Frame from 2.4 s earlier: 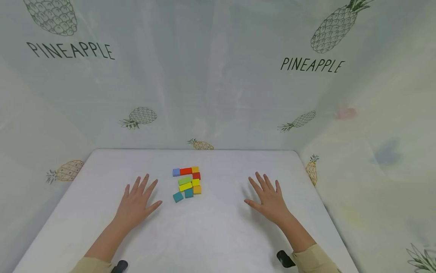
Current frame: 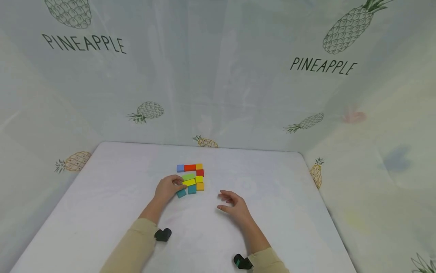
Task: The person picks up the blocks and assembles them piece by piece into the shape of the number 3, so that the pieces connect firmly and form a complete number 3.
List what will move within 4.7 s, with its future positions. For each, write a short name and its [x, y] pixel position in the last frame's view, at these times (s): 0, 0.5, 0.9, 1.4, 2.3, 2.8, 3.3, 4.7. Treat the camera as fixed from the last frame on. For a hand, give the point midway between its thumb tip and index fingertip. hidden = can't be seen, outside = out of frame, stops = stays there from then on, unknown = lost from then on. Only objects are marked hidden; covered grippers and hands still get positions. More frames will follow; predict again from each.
long yellow block: [189, 183] [189, 182] [189, 183] [189, 182] [209, 191] [218, 198] [222, 201] [221, 204]
left hand: [184, 186] [184, 187] [184, 187] [183, 187] [204, 196] [213, 202] [218, 205] [215, 207]
right hand: [220, 201] [222, 201] [222, 202] [223, 202] [224, 201] [225, 201] [228, 204] [227, 208]

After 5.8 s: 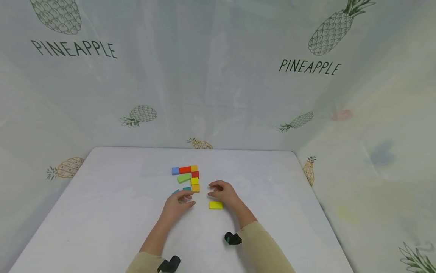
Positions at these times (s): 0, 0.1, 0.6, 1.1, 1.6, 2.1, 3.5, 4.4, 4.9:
yellow square block: [195, 181] [195, 181] [195, 181] [194, 181] [194, 180] [200, 180] [227, 196] [227, 200] [226, 201]
left hand: [194, 200] [192, 200] [186, 201] [186, 201] [186, 201] [193, 202] [211, 205] stops
right hand: [208, 192] [206, 190] [198, 183] [196, 182] [197, 182] [203, 182] [231, 199] [231, 203] [231, 204]

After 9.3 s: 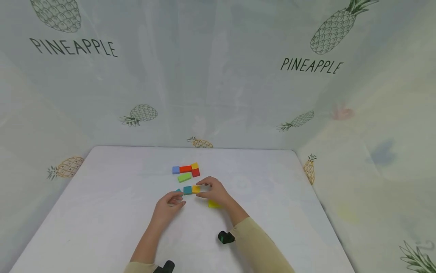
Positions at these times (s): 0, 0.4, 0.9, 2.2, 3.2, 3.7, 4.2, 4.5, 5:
teal square block: [187, 190] [187, 190] [187, 190] [220, 187] [231, 192] stops
left hand: [183, 200] [176, 199] [174, 200] [200, 200] [210, 206] stops
right hand: [196, 192] [189, 192] [188, 193] [221, 190] [233, 194] stops

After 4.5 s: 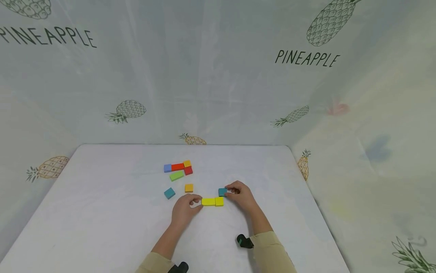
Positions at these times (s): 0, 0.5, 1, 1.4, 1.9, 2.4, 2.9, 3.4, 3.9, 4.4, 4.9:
teal square block: [170, 193] [170, 193] [170, 193] [170, 193] [170, 193] [170, 193] [170, 193] [168, 194] [169, 193] [178, 190] [198, 189]
left hand: [202, 205] [202, 205] [202, 205] [202, 205] [192, 197] [169, 197] [152, 196] [147, 195] [148, 195] [163, 192] [181, 188]
right hand: [226, 194] [226, 194] [226, 194] [226, 194] [218, 188] [186, 194] [169, 195] [167, 196] [168, 195] [178, 192] [198, 192]

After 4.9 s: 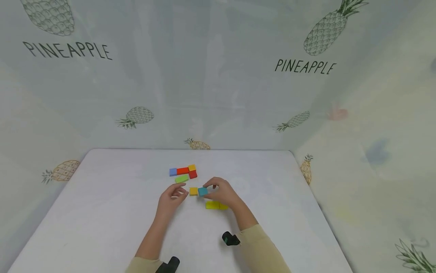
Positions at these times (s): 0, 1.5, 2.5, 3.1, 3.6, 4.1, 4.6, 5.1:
teal square block: [202, 192] [233, 205] [230, 212] stops
left hand: [186, 190] [207, 205] [207, 207] [207, 207] [207, 207] [207, 207] [207, 206] [200, 197]
right hand: [202, 194] [234, 209] [231, 216] [232, 215] [231, 214] [231, 214] stops

